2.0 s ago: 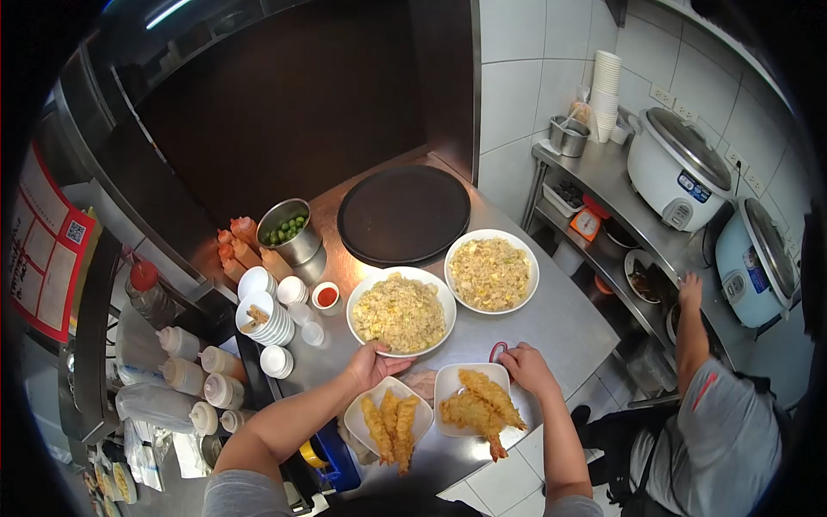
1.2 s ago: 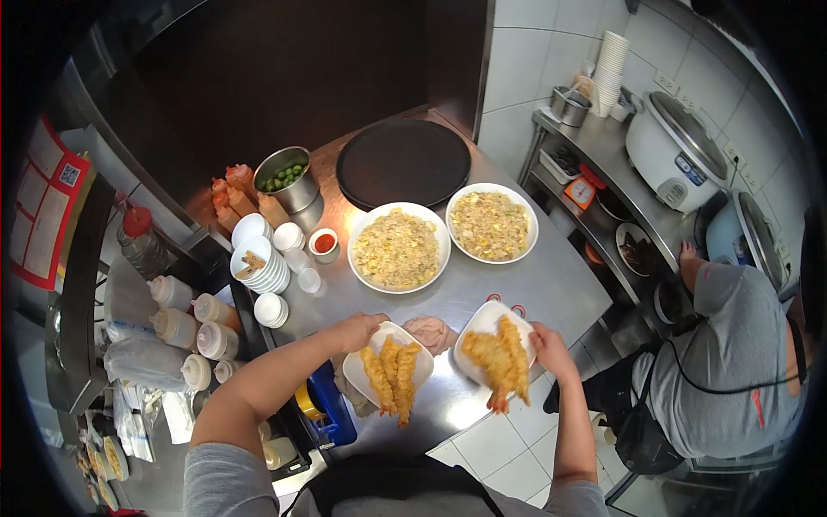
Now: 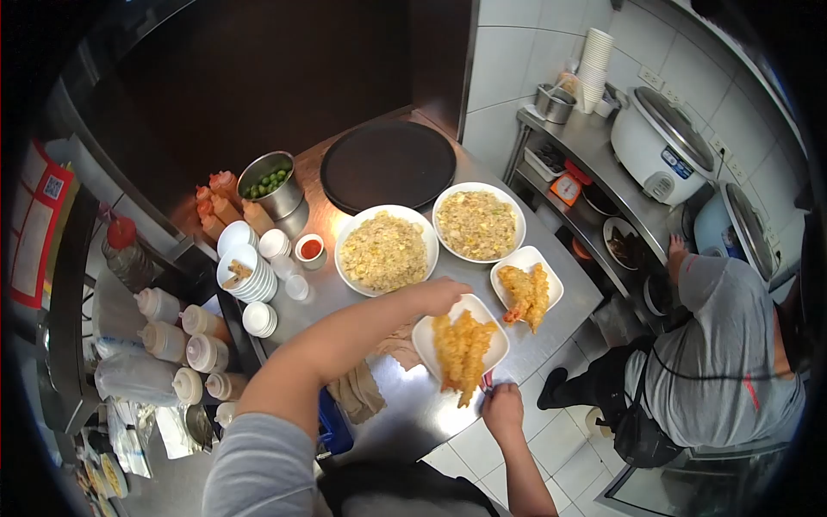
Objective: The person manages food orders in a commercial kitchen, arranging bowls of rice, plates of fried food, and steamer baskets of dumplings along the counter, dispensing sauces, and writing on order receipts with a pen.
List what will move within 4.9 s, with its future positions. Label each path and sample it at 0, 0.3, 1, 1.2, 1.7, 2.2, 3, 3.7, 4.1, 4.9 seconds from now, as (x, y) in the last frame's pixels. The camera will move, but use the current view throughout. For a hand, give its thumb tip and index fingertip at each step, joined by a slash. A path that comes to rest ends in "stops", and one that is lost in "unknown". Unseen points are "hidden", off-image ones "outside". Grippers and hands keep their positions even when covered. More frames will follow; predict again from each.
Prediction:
square white plate of shrimp tempura: (460, 341) (466, 320) stops
red-handled scissors: (487, 384) (482, 384) (459, 408) (434, 384) (278, 369) (267, 366) (267, 366) hidden hidden hidden
pink cleaning cloth: (399, 349) (399, 349) (395, 381) (355, 427) (355, 427) (353, 424) (372, 415) stops
left hand: (459, 300)/(470, 296) (463, 282)/(469, 277) (377, 380)/(400, 361) (316, 385)/(333, 347) outside/(174, 492) outside outside unknown
right hand: (489, 394)/(493, 392) (489, 406)/(492, 400) (467, 432)/(461, 421) (418, 416)/(417, 408) (266, 389)/(268, 379) (355, 495)/(366, 482) outside unknown

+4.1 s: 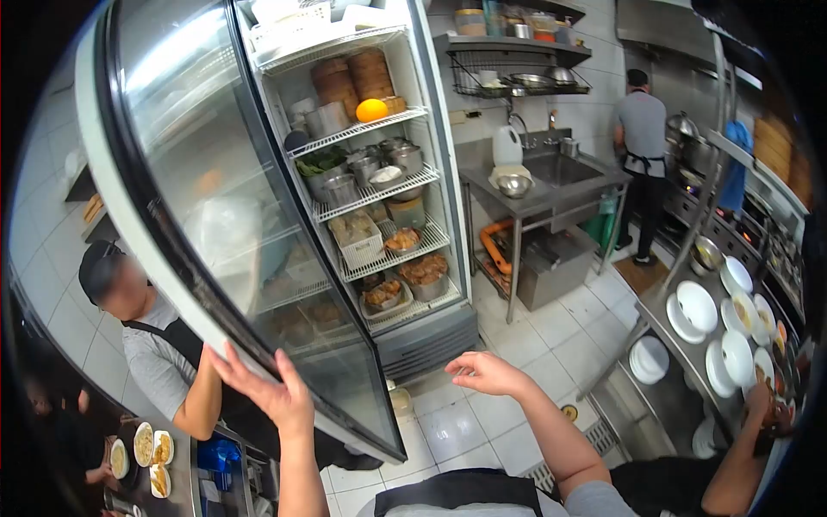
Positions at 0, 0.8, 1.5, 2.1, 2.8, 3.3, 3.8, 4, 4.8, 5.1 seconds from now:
glass refrigerator door: (246, 239) (217, 224) (211, 252) (197, 245) (195, 239) (199, 240) (194, 278) (200, 289) (206, 310) (243, 355)
left hand: (275, 355)/(223, 344) (231, 356)/(188, 377) (221, 380)/(194, 394) (220, 372)/(192, 389) (220, 369)/(192, 387) (220, 372)/(193, 388) (207, 445)/(193, 462) (208, 468)/(189, 475) (250, 407)/(204, 396) (262, 506)/(247, 496)
right hand: (456, 382)/(451, 371) (398, 180)/(393, 182) (372, 152)/(370, 150) (341, 171)/(339, 171) (337, 173)/(336, 174) (343, 167)/(343, 169) (377, 125)/(377, 129) (373, 130)/(373, 134) (332, 486)/(338, 487) (274, 503)/(269, 503)

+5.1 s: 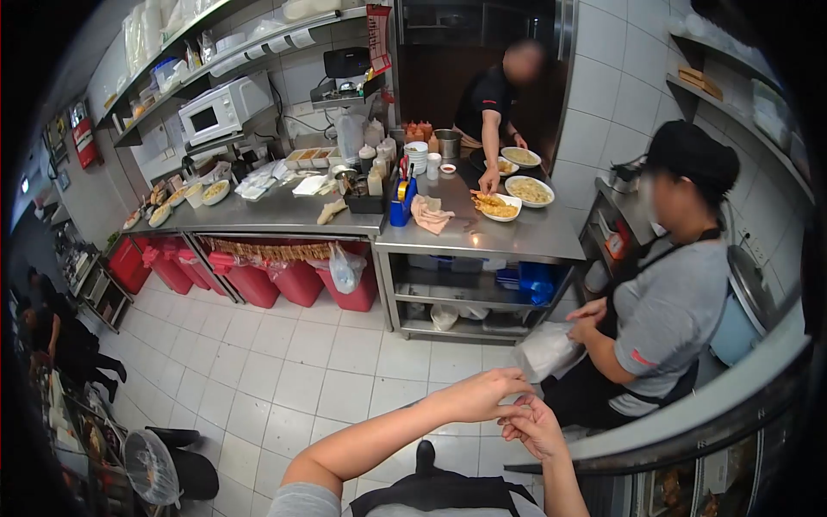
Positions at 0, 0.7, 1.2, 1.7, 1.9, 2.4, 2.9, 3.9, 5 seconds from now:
small white sauce cup: hidden hidden hidden hidden hidden (400, 131) (410, 168) (411, 171) hidden
small white sauce cup: hidden hidden hidden hidden hidden (416, 116) (427, 139) (423, 139) (452, 175)
left hand: (518, 413)/(531, 392) (358, 241)/(363, 235) (370, 190)/(372, 189) (369, 156)/(370, 155) (373, 148)/(375, 146) (410, 124)/(412, 122) (412, 158)/(412, 161) (410, 172)/(409, 170) (457, 198)/(455, 196)
right hand: (516, 416)/(514, 406) (369, 245)/(371, 245) (383, 194)/(383, 193) (381, 159)/(383, 157) (401, 150)/(403, 149) (438, 142)/(439, 143) (433, 153)/(432, 154) (427, 158)/(429, 151) (458, 196)/(471, 186)

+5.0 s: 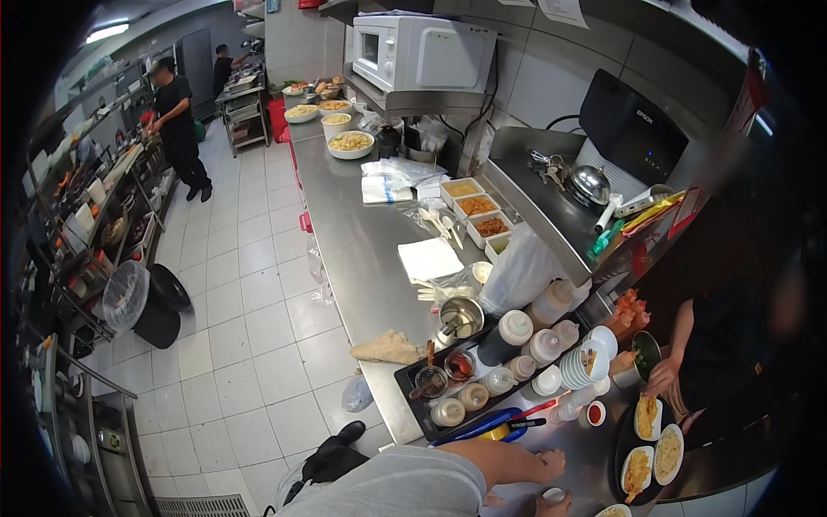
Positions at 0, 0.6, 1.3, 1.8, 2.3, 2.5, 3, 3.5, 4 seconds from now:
small white sauce cup: (553, 496) (522, 458) stops
round mustard-yellow lid: hidden hidden (326, 104) (326, 104) (326, 104) (326, 104) (324, 101) (333, 77) (381, 92)
left hand: (548, 473)/(553, 463) (250, 381)/(285, 382) (218, 242)/(219, 238) unknown
right hand: (537, 495)/(569, 491) (350, 359)/(366, 351) (294, 147)/(293, 152) unknown

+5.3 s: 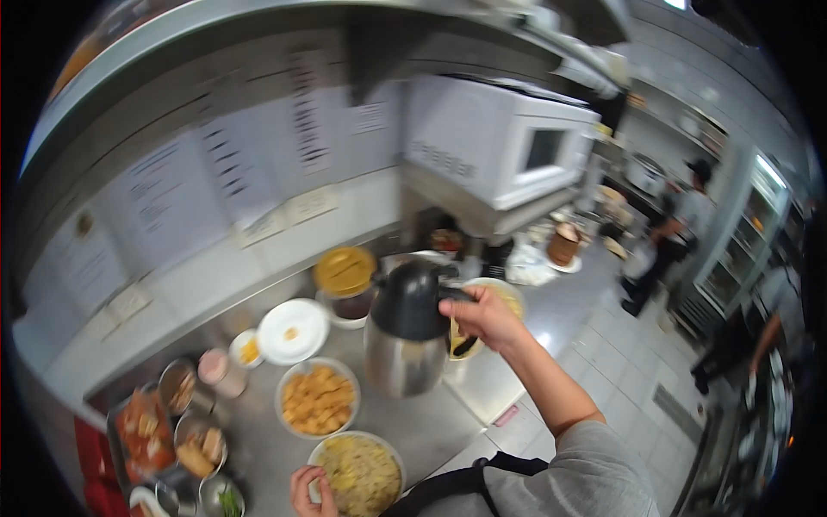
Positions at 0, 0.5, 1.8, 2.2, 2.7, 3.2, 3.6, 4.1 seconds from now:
steel thermos jug with black top: (407, 330) (625, 375) (674, 294) (658, 236) (631, 210) (622, 208) (622, 207) (622, 201)
left hand: (327, 481)/(320, 471) (567, 388)/(566, 381) (607, 260)/(609, 257) (603, 249)/(604, 247) (602, 247)/(601, 244) (610, 248)/(609, 244) stops
right hand: (443, 304)/(450, 307) (656, 360)/(655, 377) (687, 282)/(685, 288) (665, 222)/(667, 232) (627, 193)/(631, 201) (615, 194)/(619, 199) (617, 191)/(622, 197) (623, 185)/(628, 191)

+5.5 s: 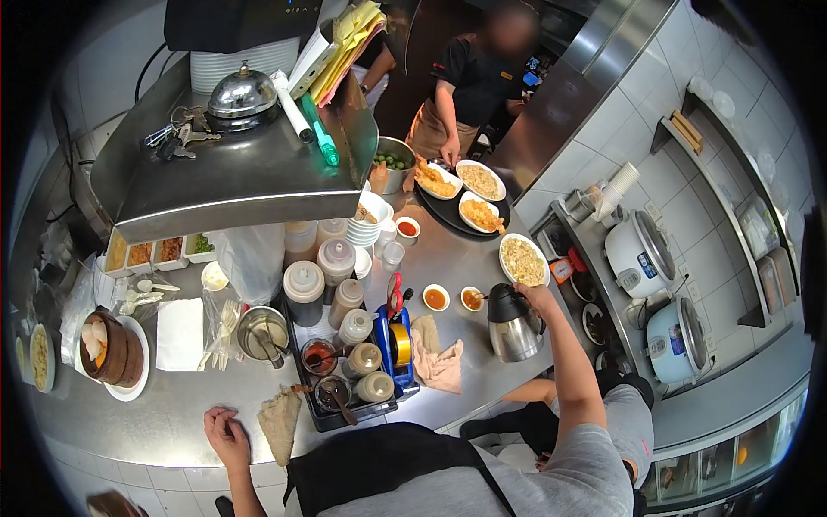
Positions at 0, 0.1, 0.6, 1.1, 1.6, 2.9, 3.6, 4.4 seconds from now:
steel thermos jug with black top: (514, 323) (514, 323) (514, 305) (473, 325) (266, 474) (141, 464) hidden hidden
left hand: (230, 425)/(232, 417) (230, 426)/(232, 418) (231, 426)/(232, 418) (232, 429)/(235, 422) (177, 458)/(172, 436) outside unknown
right hand: (514, 284)/(525, 301) (514, 283)/(524, 300) (551, 280)/(547, 300) (567, 301)/(551, 307) (266, 446)/(294, 452) (153, 479)/(170, 482) unknown

